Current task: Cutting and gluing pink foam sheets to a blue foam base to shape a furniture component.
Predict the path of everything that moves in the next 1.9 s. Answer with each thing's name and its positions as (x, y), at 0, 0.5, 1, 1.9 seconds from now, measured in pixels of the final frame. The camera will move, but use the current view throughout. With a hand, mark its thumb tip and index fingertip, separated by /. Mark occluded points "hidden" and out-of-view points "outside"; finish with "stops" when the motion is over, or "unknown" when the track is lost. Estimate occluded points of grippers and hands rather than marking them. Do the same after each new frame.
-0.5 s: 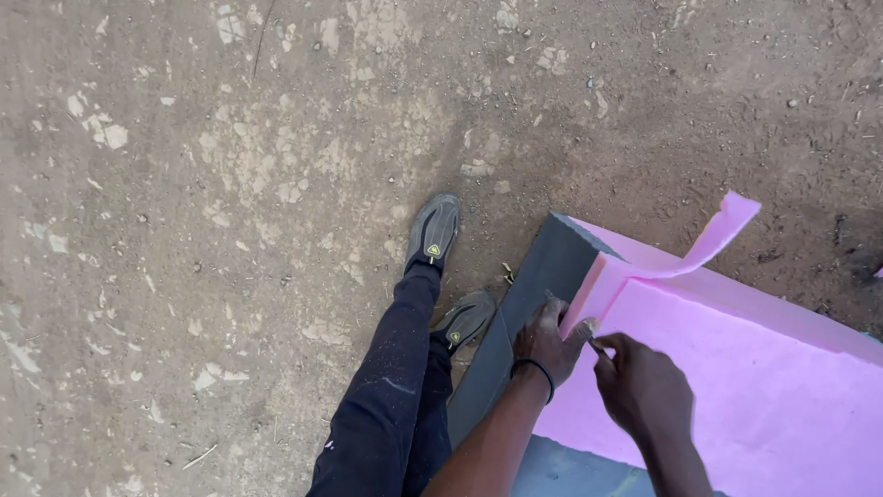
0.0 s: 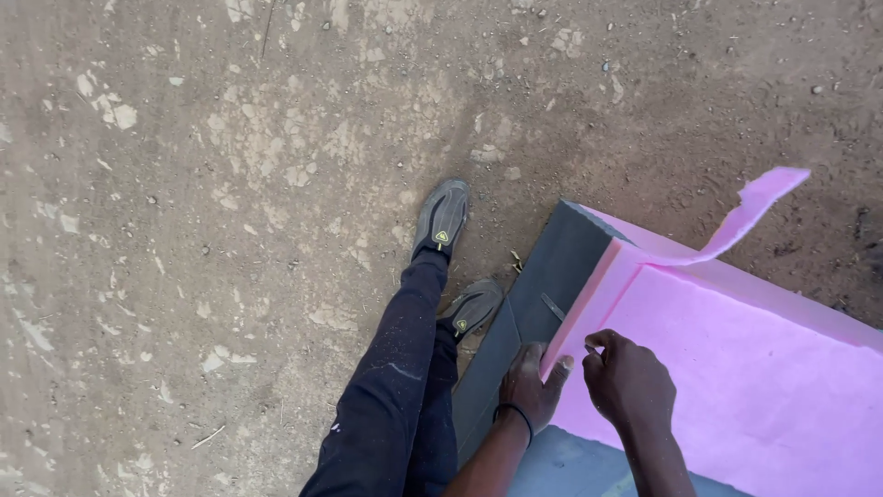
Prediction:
long thin knife: (585, 344) (579, 385) (576, 422) (541, 413)
left hand: (571, 359)/(551, 359) (562, 367)/(540, 356) (548, 385)/(535, 378) (552, 384)/(537, 369)
right hand: (605, 369)/(595, 351) (601, 417)/(594, 399) (596, 475)/(590, 456) (548, 454)/(546, 436)

